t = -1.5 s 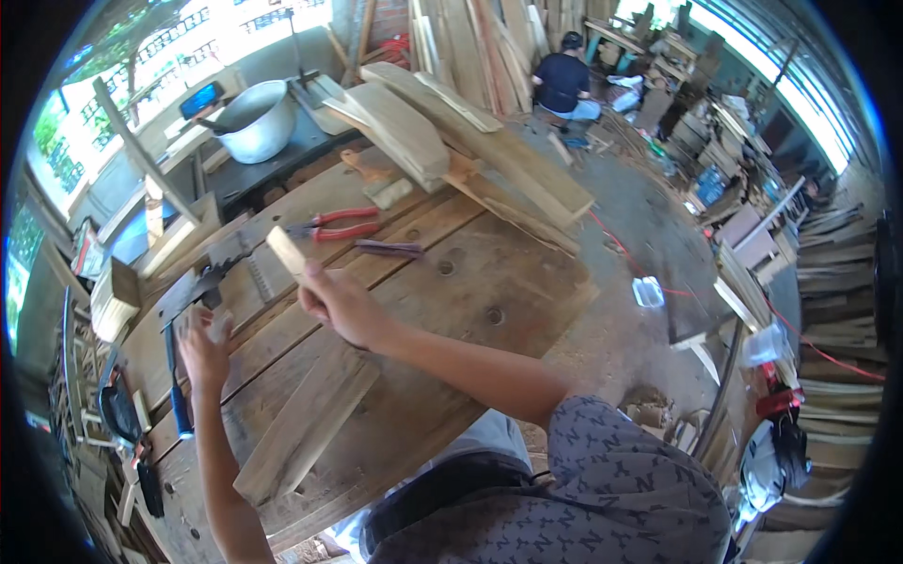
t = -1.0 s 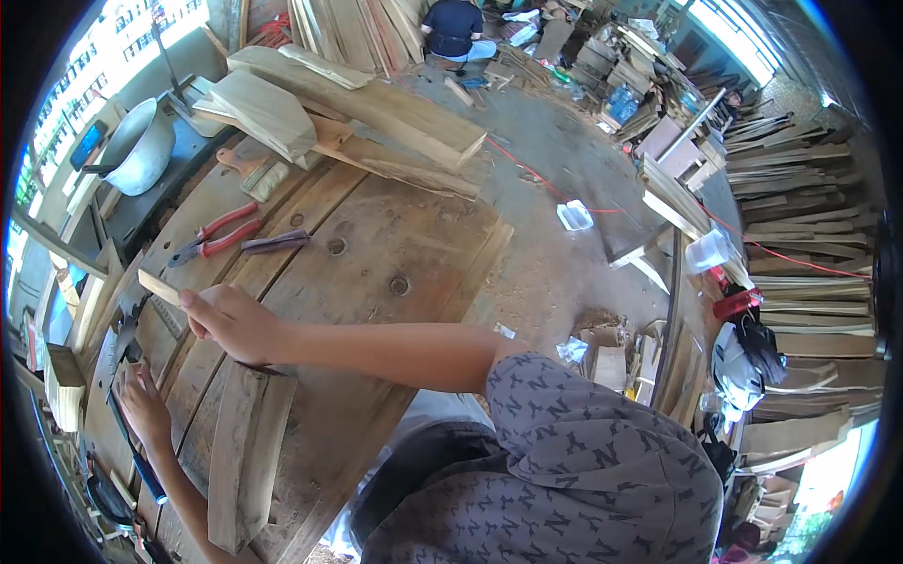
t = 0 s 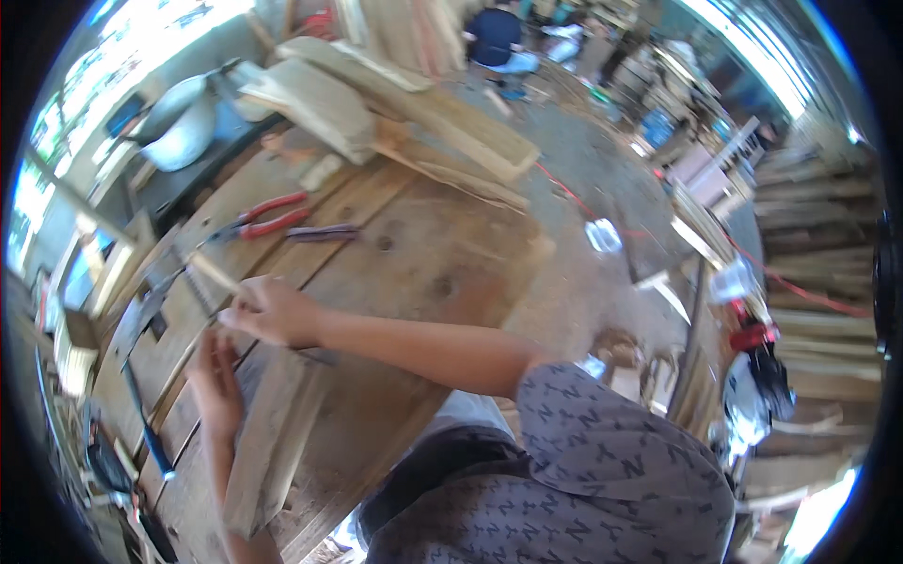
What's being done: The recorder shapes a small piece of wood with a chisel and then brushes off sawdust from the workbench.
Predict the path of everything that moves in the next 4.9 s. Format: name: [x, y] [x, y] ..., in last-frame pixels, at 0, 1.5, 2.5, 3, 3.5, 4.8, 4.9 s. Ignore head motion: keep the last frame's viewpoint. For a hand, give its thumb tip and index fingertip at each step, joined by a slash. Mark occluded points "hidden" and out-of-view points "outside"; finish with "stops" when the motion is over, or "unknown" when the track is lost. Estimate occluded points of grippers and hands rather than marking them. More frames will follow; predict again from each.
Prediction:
short pale wood strip: [226, 281] [227, 319] [205, 337] [209, 336] [211, 331] [202, 351] [169, 336]
tiny wood chip: [214, 323] hidden [253, 268] [363, 129] [522, 11] hidden hidden
left hand: [218, 341]/[223, 343] [231, 325]/[227, 322] [180, 326]/[201, 332] [183, 327]/[204, 335] [183, 325]/[203, 334] [176, 345]/[194, 351] [148, 336]/[164, 335]
right hand: [220, 316]/[246, 321] [256, 346]/[251, 329] [256, 259]/[258, 261] [274, 221]/[267, 222] [512, 12]/[531, 2] [242, 247]/[228, 211] [182, 351]/[176, 300]

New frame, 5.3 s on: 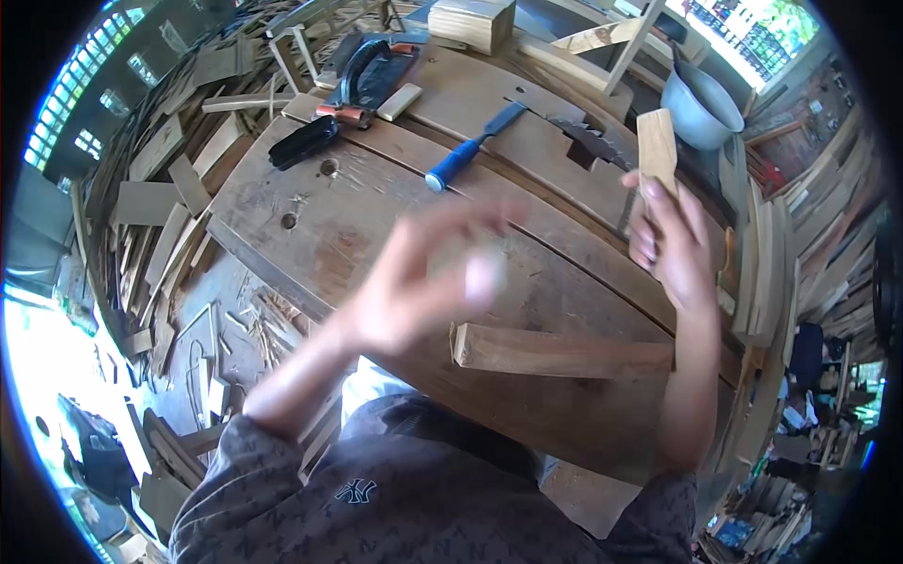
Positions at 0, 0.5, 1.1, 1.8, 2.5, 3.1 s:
short pale wood strip: [657, 162] [621, 232] [608, 193] [652, 205] [683, 192] [687, 194]
large brown wood block: [564, 352] [501, 270] [534, 276] [510, 275] [506, 267] [507, 266]
left hand: [514, 297]/[527, 209] [490, 318]/[458, 265] [520, 324]/[496, 281] [479, 339]/[444, 309] [462, 335]/[426, 295] [457, 338]/[423, 292]
right hand: [647, 184]/[620, 186] [631, 278]/[635, 267] [620, 239]/[623, 175] [665, 206]/[639, 201] [697, 188]/[655, 188] [700, 186]/[677, 224]

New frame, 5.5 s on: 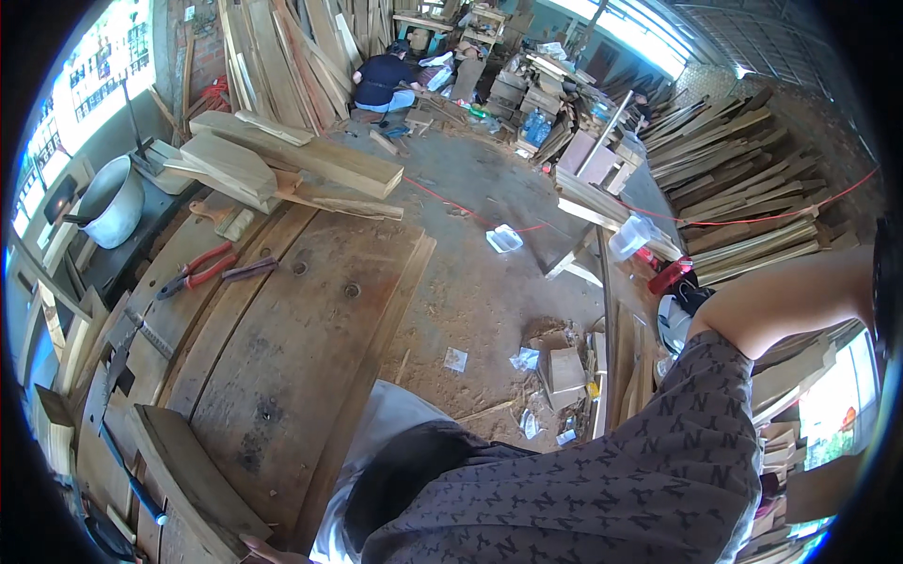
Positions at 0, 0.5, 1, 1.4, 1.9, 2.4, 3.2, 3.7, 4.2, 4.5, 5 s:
large brown wood block: [193, 482] [196, 477] [192, 479] [192, 483] [189, 484] [201, 501] [204, 480] [192, 478] [195, 480] [216, 448] [241, 408]
folded purple sandpaper: [250, 268] [250, 268] [250, 268] [250, 268] [250, 268] hidden hidden hidden hidden [249, 275] [241, 311]
left hand: [243, 542]/[210, 539] [252, 532]/[229, 528] [240, 538]/[244, 542] [241, 542]/[243, 544] [243, 542]/[239, 542] [261, 545]/[233, 553] [257, 522]/[238, 529] [237, 521]/[208, 534] [209, 536]/[188, 541] [210, 501]/[184, 495] [241, 468]/[210, 460]

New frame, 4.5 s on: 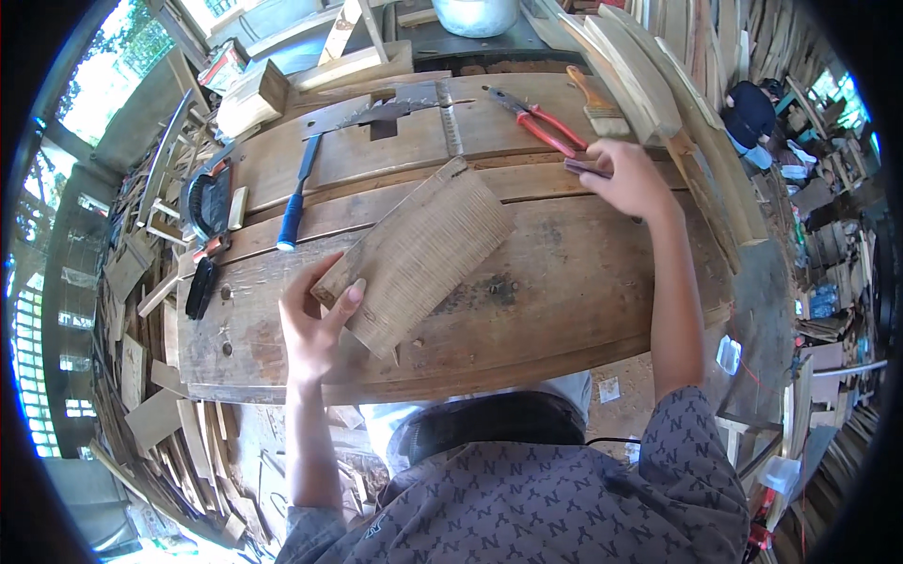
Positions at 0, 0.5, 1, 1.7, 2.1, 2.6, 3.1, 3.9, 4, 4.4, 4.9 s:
large brown wood block: [416, 257] [477, 255] [492, 261] [492, 261] [488, 236] [529, 181] [529, 181] [529, 181] [527, 210] stops
orange-handled paintbrush: [597, 104] [597, 104] [580, 75] [578, 106] [407, 302] [511, 230] [492, 237] [507, 177] [520, 173] [533, 159] [558, 148]
folded purple sandpaper: [587, 169] [561, 189] [602, 173] stops
left hand: [357, 286]/[337, 255] [420, 297]/[400, 261] [469, 351]/[430, 292] [484, 368]/[427, 286] [450, 356]/[389, 286] [434, 338]/[374, 253] [500, 301]/[441, 195] [495, 258]/[455, 161] [499, 264]/[478, 174] [516, 286]/[481, 184] [516, 287]/[476, 178]
right hand: [586, 178]/[594, 153] [574, 208]/[574, 191] [575, 87]/[582, 78] [565, 106]/[570, 102] [371, 348]/[376, 323] [514, 181]/[505, 203] [480, 220]/[491, 221] [499, 149]/[496, 178] [517, 134]/[510, 163] [526, 130]/[524, 157] [553, 111]/[548, 145]

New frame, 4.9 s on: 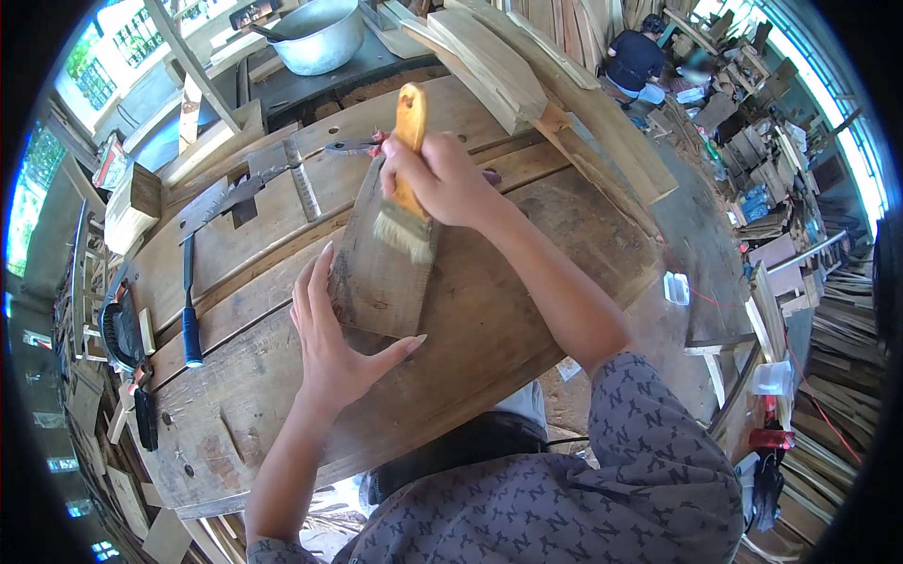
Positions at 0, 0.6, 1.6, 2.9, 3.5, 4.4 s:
large brown wood block: [388, 261] [402, 227] [316, 324] [309, 316] [304, 324] [312, 329]
orange-handled paintbrush: [406, 180] [344, 297] [224, 283] [187, 451] [370, 259] [372, 247]
left hand: [409, 339]/[327, 249] [338, 294]/[314, 246] [182, 271]/[185, 279] [157, 463]/[179, 473] [337, 432]/[307, 431] [367, 366]/[357, 337]
right hand: [384, 147]/[394, 183] [322, 300]/[329, 289] [332, 244]/[319, 228] [328, 261]/[307, 229] [344, 245]/[334, 259] [335, 239]/[352, 258]

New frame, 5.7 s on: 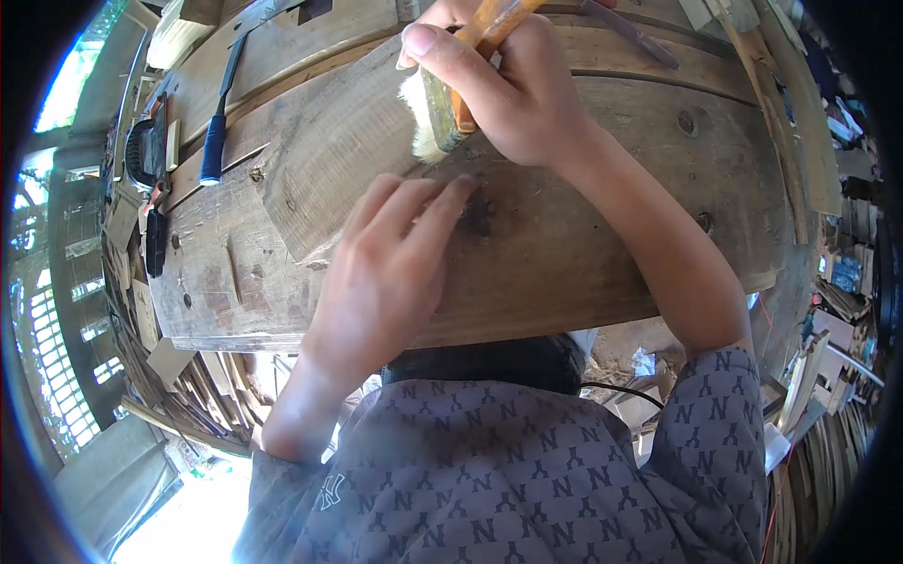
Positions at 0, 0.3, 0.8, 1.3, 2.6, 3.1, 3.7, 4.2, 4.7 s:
large brown wood block: [360, 148] [350, 144] [344, 171] [417, 145] [435, 106] [402, 155] [381, 164] [404, 180] [376, 181]
orange-handled paintbrush: [473, 63] [476, 41] [389, 77] [395, 68] [159, 176] [133, 253] [135, 235] [190, 131] [212, 121]
left hand: [434, 238]/[459, 205] [348, 230]/[275, 158] [367, 220]/[279, 141] [362, 230]/[274, 86] [133, 128]/[148, 117] [95, 207]/[110, 203] [116, 166]/[126, 143] [193, 48]/[220, 14] [224, 38]/[253, 9]
right hand: [419, 32]/[437, 55] [448, 18]/[445, 23] [343, 99]/[350, 91] [365, 82]/[382, 90] [340, 232]/[284, 141] [308, 252]/[278, 221] [332, 277]/[303, 266] [323, 333]/[304, 309] [336, 340]/[346, 322]

